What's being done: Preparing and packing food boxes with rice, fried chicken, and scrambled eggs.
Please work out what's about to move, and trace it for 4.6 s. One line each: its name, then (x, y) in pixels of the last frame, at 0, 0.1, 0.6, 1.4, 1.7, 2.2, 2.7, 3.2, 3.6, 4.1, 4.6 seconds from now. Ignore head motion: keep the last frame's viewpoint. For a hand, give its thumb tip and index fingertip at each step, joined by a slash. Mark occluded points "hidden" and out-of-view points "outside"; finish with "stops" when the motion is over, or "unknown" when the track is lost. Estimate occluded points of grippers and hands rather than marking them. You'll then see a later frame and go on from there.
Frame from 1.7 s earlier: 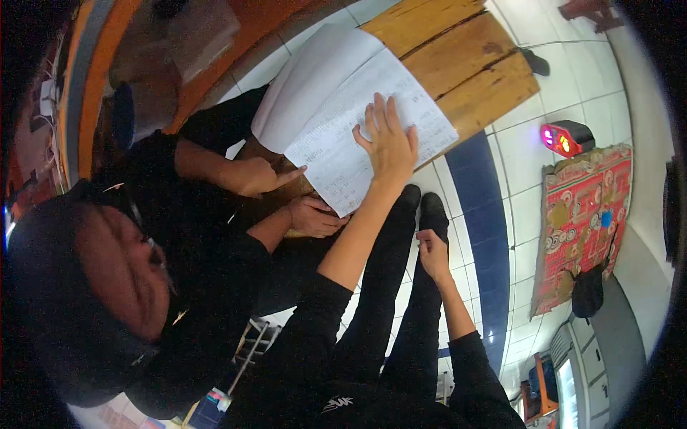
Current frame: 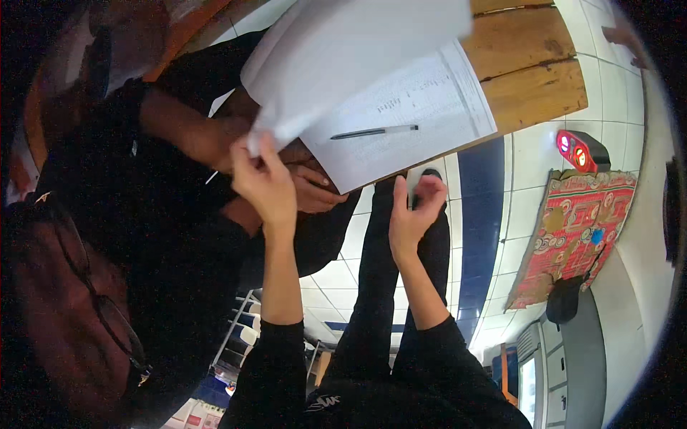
stapled white paper sheets: (360, 70) (348, 69) (378, 87) (372, 94) (381, 98) stops
black ballpoint pen: (374, 132) (374, 132) (423, 152) (451, 170) (455, 169) stops
left hand: (277, 137)/(268, 134) (246, 117)/(224, 117) (291, 140)/(280, 141) (267, 148)/(265, 132) (320, 180)/(323, 159) (326, 144)/(305, 114) (326, 148)/(310, 118) (328, 147)/(310, 116) (323, 149)/(301, 124) (324, 165)/(311, 138) (330, 176)/(322, 150)
right hand: (400, 178)/(422, 174) (409, 164)/(433, 152) (425, 161)/(428, 155) (411, 162)/(430, 172) (425, 160)/(432, 173) (415, 159)/(433, 170) stops

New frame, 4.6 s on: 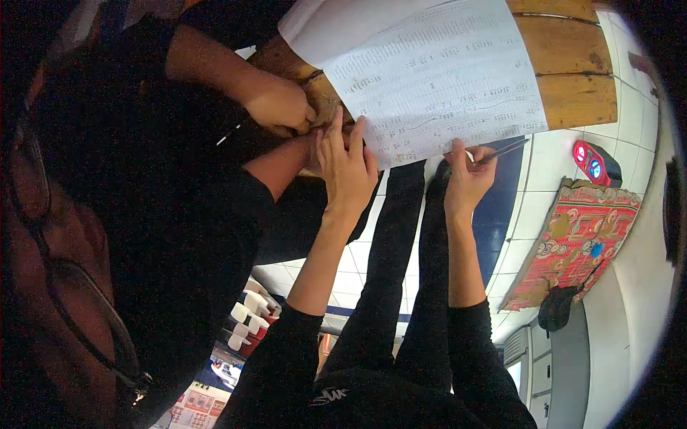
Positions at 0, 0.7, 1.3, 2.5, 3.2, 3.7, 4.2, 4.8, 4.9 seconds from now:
stapled white paper sheets: (432, 74) (432, 76) (431, 75) (425, 51) hidden hidden hidden hidden hidden
black ballpoint pen: (501, 151) (501, 153) (498, 151) (444, 89) hidden hidden hidden hidden hidden
mesh tray with egg scraps: hidden hidden hidden hidden (219, 358) (219, 358) (219, 358) (215, 339) (218, 344)
left hand: (366, 146)/(362, 116) (373, 163)/(371, 135) (374, 165)/(369, 134) (344, 344)/(342, 337) outside outside outside (260, 371)/(258, 370) (266, 371)/(263, 371)
right hand: (460, 138)/(475, 155) (462, 139)/(476, 153) (459, 138)/(474, 153) (442, 84)/(445, 82) unknown

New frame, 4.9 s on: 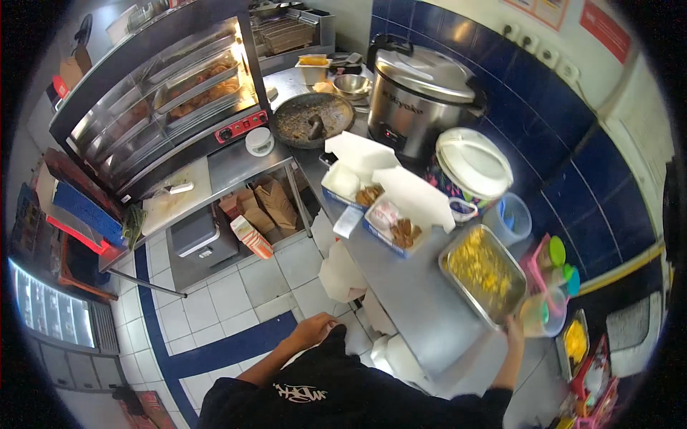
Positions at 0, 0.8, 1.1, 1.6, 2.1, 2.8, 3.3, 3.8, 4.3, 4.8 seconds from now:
mesh tray with egg scraps: (483, 275) (337, 96) (315, 72) (300, 81) (296, 81) (298, 80) (298, 80) (298, 80) (298, 80) hidden
meal box with plain rice and chicken: (352, 183) (352, 183) (352, 183) (352, 183) (352, 183) (352, 183) (352, 183) (365, 195) (457, 310) (514, 377)
meal box with wrapped rice and chicken: (396, 224) (396, 224) (396, 224) (396, 224) (396, 224) (396, 224) (396, 224) (410, 238) (482, 353) (526, 409)
white order receipt: (348, 221) (348, 221) (348, 221) (348, 221) (348, 221) (348, 221) (348, 221) (362, 228) (449, 343) (506, 407)
left hand: (328, 322)/(336, 317) (301, 100)/(302, 99) (297, 105)/(298, 105) (298, 117)/(299, 115) (298, 121)/(300, 119) (307, 120)/(311, 123) (333, 173)/(336, 167) (358, 174)/(356, 174) (454, 280)/(449, 276) (519, 355)/(514, 343)
right hand: (510, 314)/(509, 312) (405, 114)/(413, 121) (340, 84)/(338, 89) (321, 86)/(321, 92) (299, 91)/(298, 96) (293, 85)/(292, 86) (436, 262)/(442, 264) (346, 245)/(360, 230) (432, 350)/(451, 342) (494, 413)/(507, 404)

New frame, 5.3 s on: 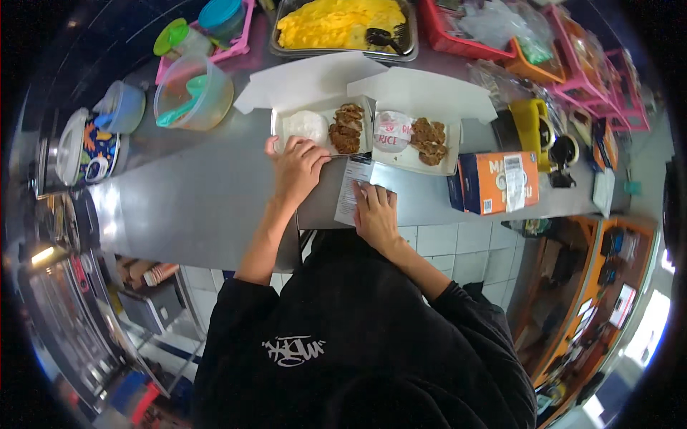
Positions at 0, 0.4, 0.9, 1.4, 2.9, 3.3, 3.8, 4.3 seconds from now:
black serving spoon: (381, 39) (381, 39) (381, 39) (381, 39) (381, 39) (381, 39) (381, 39) (384, 5)
small clear packet of dark green flakes: hidden hidden hidden (473, 13) (458, 86) (403, 106) (407, 111) (407, 111)
small clear packet of dark green flakes: hidden hidden hidden hidden (378, 113) (291, 126) (297, 109) (297, 109)
left hand: (326, 156)/(326, 150) (327, 166)/(326, 160) (352, 196)/(330, 180) (349, 201)/(326, 185) (381, 128)/(383, 111) (306, 135)/(304, 120) (260, 107)/(253, 96) (351, 38)/(343, 57)
right hand: (359, 206)/(358, 180) (389, 191)/(378, 177) (464, 28)/(458, 13) (466, 26)/(464, 18) (494, 76)/(489, 62) (404, 97)/(402, 86) (404, 17)/(410, 12) (396, 22)/(399, 17)

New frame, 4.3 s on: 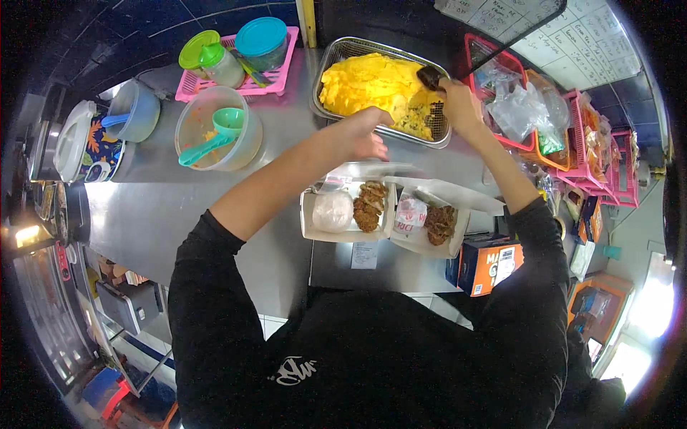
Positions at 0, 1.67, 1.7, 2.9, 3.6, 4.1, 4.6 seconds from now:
black serving spoon: (430, 78) (427, 131) (426, 132) (449, 239) (440, 90) (419, 132) (432, 124)
mesh tray full of scrambled eggs: (382, 91) (393, 91) (392, 90) (399, 94) (390, 92) (388, 88) (380, 93)
left hand: (398, 117)/(380, 125) (411, 100)/(408, 104) (410, 100)/(407, 104) (408, 103)/(403, 103) (402, 104)/(400, 108) (405, 103)/(403, 100) (385, 113)/(385, 106)
right hand: (438, 100)/(441, 94) (452, 140)/(442, 133) (452, 141)/(443, 134) (451, 261)/(451, 255) (444, 105)/(445, 102) (441, 139)/(437, 137) (455, 128)/(448, 129)

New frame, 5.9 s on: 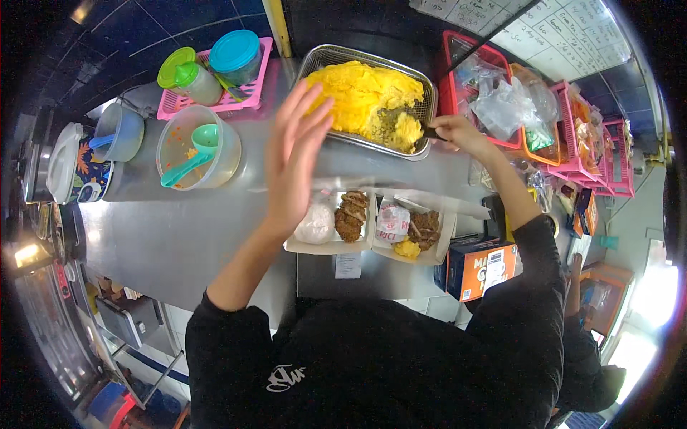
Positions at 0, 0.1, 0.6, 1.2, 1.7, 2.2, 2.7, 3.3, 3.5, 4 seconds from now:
closed orange takeaway box: (483, 270) (483, 270) (483, 270) (483, 270) (483, 270) (484, 265) (490, 260) (480, 264) (477, 264) (469, 266)
black serving spoon: (418, 130) (423, 122) (363, 226) (366, 225) (468, 139) hidden hidden hidden hidden hidden
yellow tape dispenser: (517, 215) (517, 215) (517, 215) (517, 215) (502, 211) (491, 208) (492, 176) stops
left hand: (320, 130)/(311, 109) (314, 224)/(308, 199) (315, 229)/(319, 222) (344, 275)/(351, 267) (393, 290)/(397, 279) (431, 276)/(418, 262) (441, 280)/(427, 270) (434, 286)/(419, 274) (431, 286)/(417, 276) (421, 288)/(408, 276)
right hand: (437, 132)/(430, 133) (444, 131)/(435, 133) (381, 254)/(377, 239) (382, 252)/(380, 239) (546, 197)/(554, 174) (497, 243)/(520, 233) (509, 219)/(524, 198) (588, 143)/(590, 139) (606, 144)/(602, 141) (603, 148)/(604, 144)

